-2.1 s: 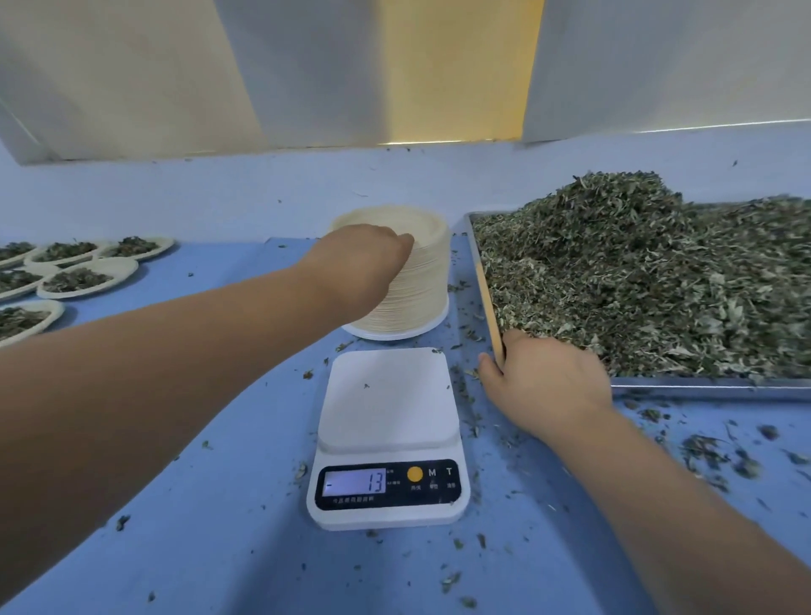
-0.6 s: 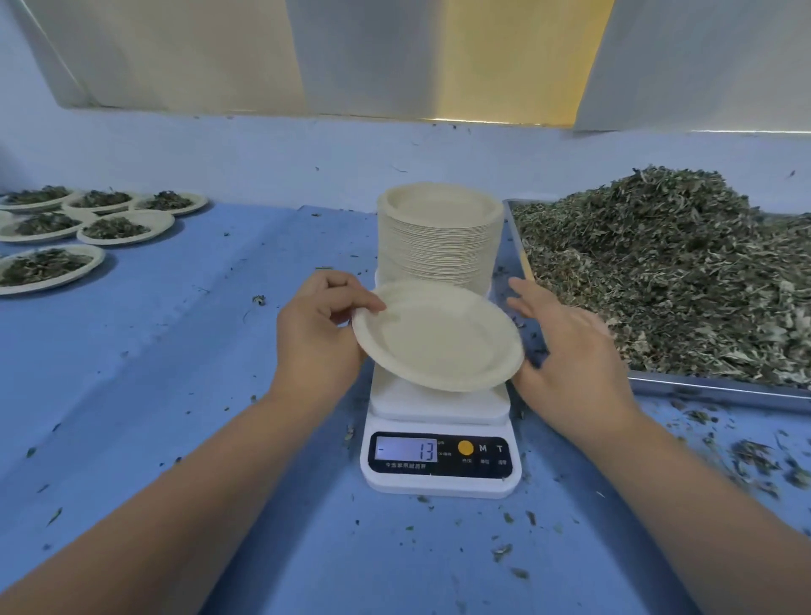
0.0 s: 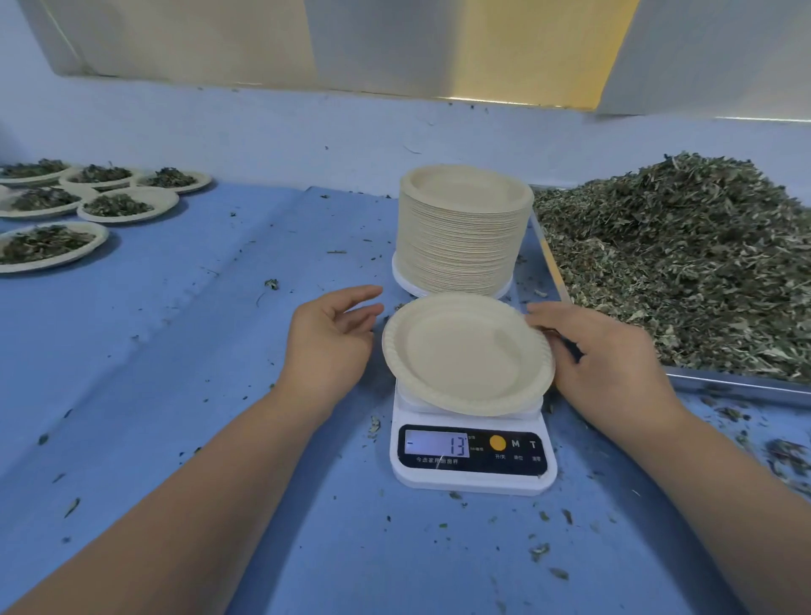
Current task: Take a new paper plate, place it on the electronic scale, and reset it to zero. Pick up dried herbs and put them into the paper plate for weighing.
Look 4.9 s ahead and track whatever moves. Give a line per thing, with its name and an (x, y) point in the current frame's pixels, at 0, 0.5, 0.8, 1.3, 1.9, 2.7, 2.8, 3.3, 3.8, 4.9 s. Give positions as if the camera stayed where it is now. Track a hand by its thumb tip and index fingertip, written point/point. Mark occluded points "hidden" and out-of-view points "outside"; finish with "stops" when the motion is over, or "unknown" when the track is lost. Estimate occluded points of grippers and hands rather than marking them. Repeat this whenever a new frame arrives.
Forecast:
bunch of dried herbs: hidden hidden hidden hidden hidden hidden hidden (605, 312) (609, 317) (597, 210)
left hand: (361, 330)/(380, 293) (359, 309)/(377, 304) (368, 297)/(388, 288) (374, 296)/(398, 301) (361, 298)/(398, 314) (367, 310)/(403, 319) (369, 311)/(404, 316) stops
right hand: (549, 337)/(529, 316) (584, 332)/(558, 295) (570, 323)/(567, 300) (572, 304)/(599, 340) (561, 292)/(562, 293) (574, 306)/(590, 319) (568, 301)/(586, 310) (594, 291)/(614, 329) (587, 300)/(598, 325) (565, 193)/(563, 202)

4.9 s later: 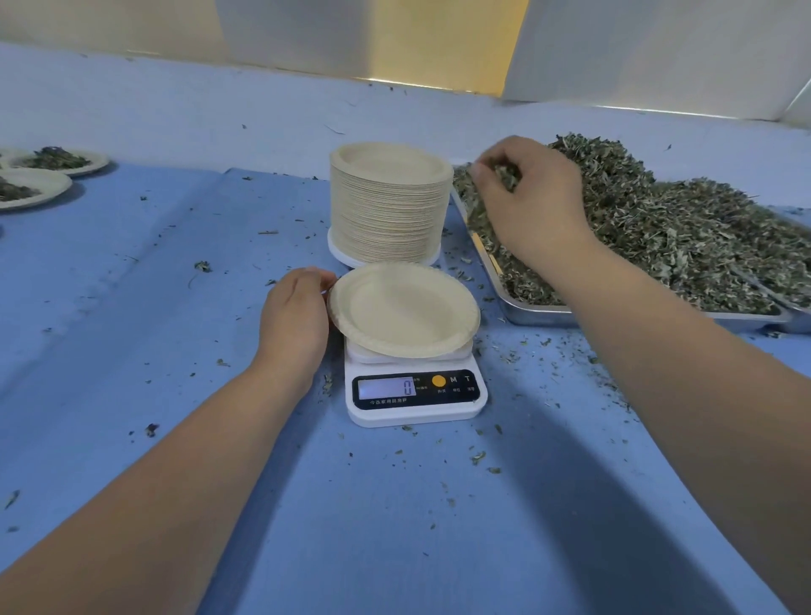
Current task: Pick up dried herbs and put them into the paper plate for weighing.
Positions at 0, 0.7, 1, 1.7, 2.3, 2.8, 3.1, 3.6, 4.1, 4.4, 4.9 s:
bunch of dried herbs: (504, 178) (396, 304) (402, 306) (402, 306) (402, 306) (402, 306) (402, 306) (402, 306) (402, 306) (402, 306) (393, 310)
left hand: (313, 281)/(342, 281) (320, 266)/(340, 245) (347, 266)/(366, 248) (327, 272)/(351, 267) (326, 273)/(351, 266) (318, 272)/(346, 265) (322, 274)/(352, 269) (321, 277)/(350, 273) (323, 272)/(349, 271) (327, 273)/(355, 278) (345, 275)/(365, 271)
right hand: (478, 163)/(477, 172) (402, 261)/(400, 269) (489, 258)/(493, 268) (487, 283)/(520, 316) (493, 265)/(522, 300) (513, 215)/(529, 250) (465, 191)/(483, 232) (420, 196)/(409, 237) (406, 276)/(364, 261) (393, 274)/(366, 258) (380, 285)/(385, 258)

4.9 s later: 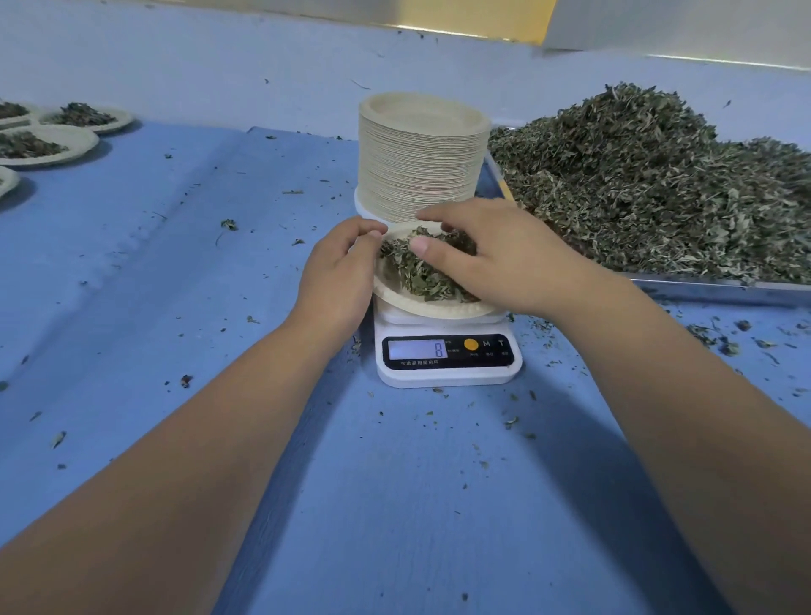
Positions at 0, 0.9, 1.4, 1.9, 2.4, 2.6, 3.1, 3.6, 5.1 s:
bunch of dried herbs: (426, 269) (444, 270) (444, 270) (444, 270) (444, 270) (444, 270) (444, 270) (444, 269) (434, 271)
left hand: (375, 233)/(395, 229) (378, 231)/(400, 225) (375, 234)/(394, 225) (440, 253)/(419, 191) (424, 241)/(425, 230) (407, 237)/(418, 222) (409, 237)/(424, 211) (417, 244)/(410, 213) (371, 215)/(373, 210)
right hand: (414, 241)/(417, 215) (428, 199)/(432, 191) (443, 205)/(435, 200) (415, 228)/(423, 212) (429, 205)/(444, 197) (453, 210)/(462, 205) (528, 221)/(523, 210) (471, 236)/(473, 272) (490, 235)/(484, 250)

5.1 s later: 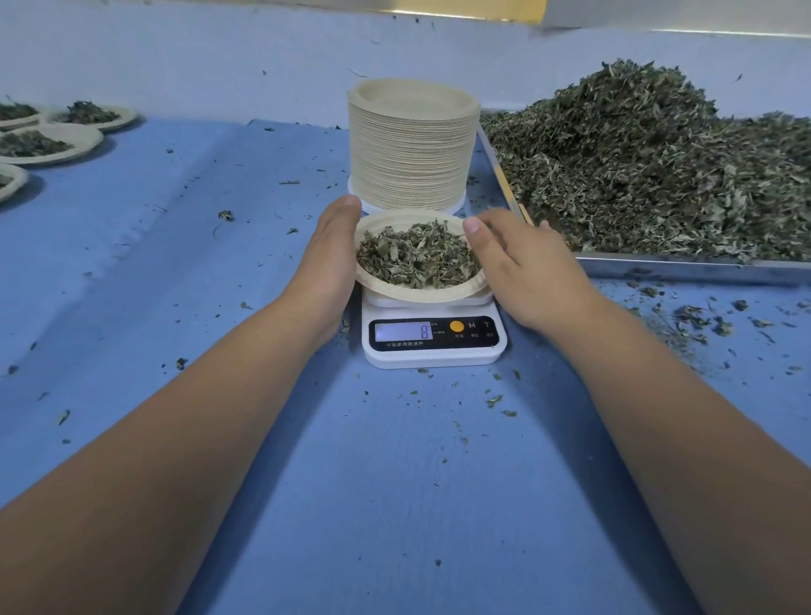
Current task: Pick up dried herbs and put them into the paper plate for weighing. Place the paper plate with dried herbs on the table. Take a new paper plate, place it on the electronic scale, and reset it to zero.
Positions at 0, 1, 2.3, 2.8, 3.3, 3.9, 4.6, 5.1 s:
beige paper plate: (421, 256) (421, 256) outside outside outside (30, 124) stops
bunch of dried herbs: (418, 255) (418, 255) (16, 285) outside outside (20, 137) stops
left hand: (355, 201)/(361, 196) (353, 204)/(368, 203) outside outside outside (231, 218)/(221, 158) (401, 120)/(417, 126) (397, 115)/(417, 117)
right hand: (474, 217)/(472, 233) (495, 207)/(492, 232) (102, 335)/(128, 289) outside outside (282, 234)/(226, 165) (553, 221)/(557, 240) (556, 221)/(557, 241)

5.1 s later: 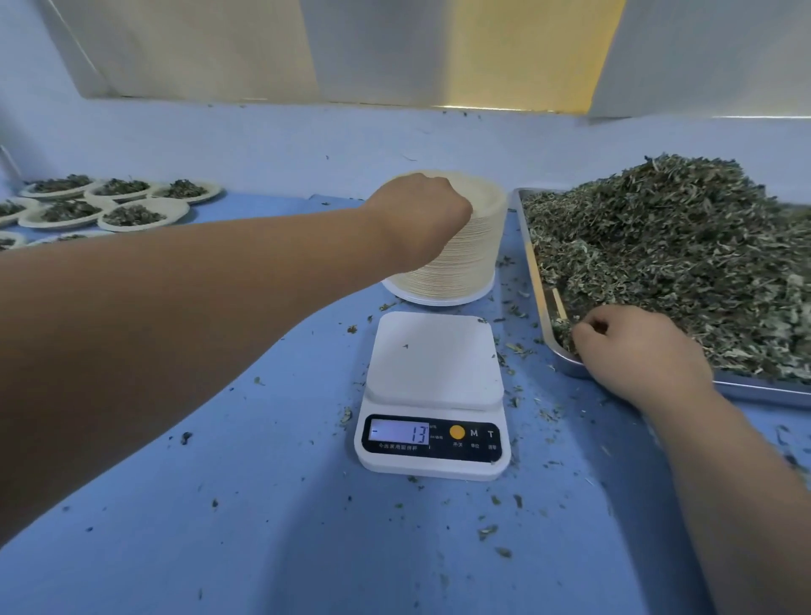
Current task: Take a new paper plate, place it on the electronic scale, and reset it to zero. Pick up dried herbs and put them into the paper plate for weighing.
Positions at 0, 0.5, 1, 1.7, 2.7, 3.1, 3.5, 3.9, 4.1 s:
beige paper plate: (450, 194) (449, 193) (506, 223) (435, 328) (430, 344) stops
left hand: (421, 211)/(443, 210) (440, 216)/(493, 179) (417, 213)/(453, 204) (372, 315)/(375, 297) (342, 298)/(342, 285) (344, 311)/(358, 300) (342, 311)/(360, 302) stops
right hand: (584, 318)/(586, 339) (584, 321)/(584, 341) (577, 312)/(601, 257) (507, 333)/(485, 302) (542, 285)/(535, 263) (547, 249)/(563, 223) (531, 269)/(549, 254) (554, 318)/(542, 290) (562, 316)/(561, 277)

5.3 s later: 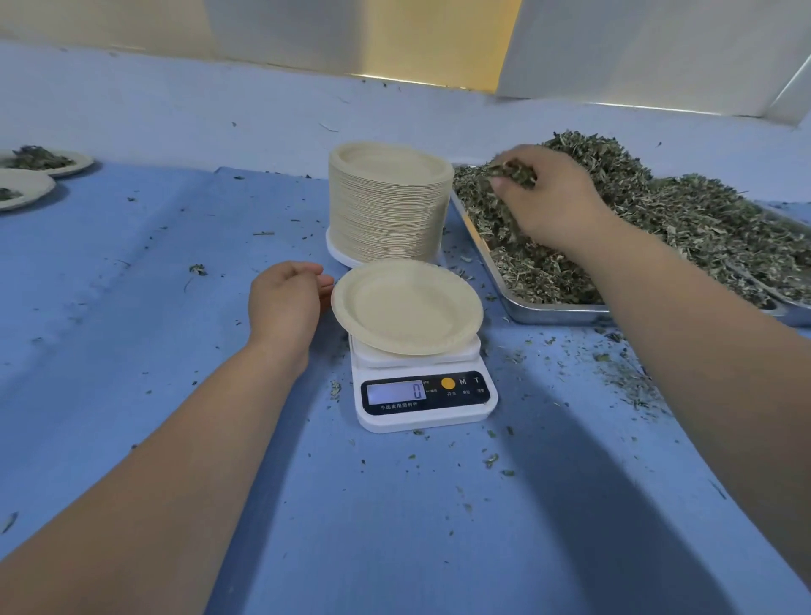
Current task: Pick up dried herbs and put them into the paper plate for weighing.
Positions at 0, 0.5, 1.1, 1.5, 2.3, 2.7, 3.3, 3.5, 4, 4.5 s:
bunch of dried herbs: (511, 174) (385, 298) (404, 301) stops
left hand: (302, 286)/(317, 270) (311, 284)/(319, 270) (312, 283)/(331, 271) (309, 283)/(330, 272) (315, 283)/(334, 272) (316, 283)/(335, 272) (317, 279)/(335, 269) (320, 279)/(336, 269) (317, 283)/(339, 273) (323, 284)/(354, 275)
right hand: (496, 173)/(491, 167) (377, 305)/(367, 272) (504, 272)/(526, 307) (496, 271)/(528, 306) (502, 176)/(524, 230) (371, 192)/(408, 233) (479, 232)/(470, 246) (500, 295)/(492, 288) (472, 296)/(462, 291) (469, 256)/(455, 243)

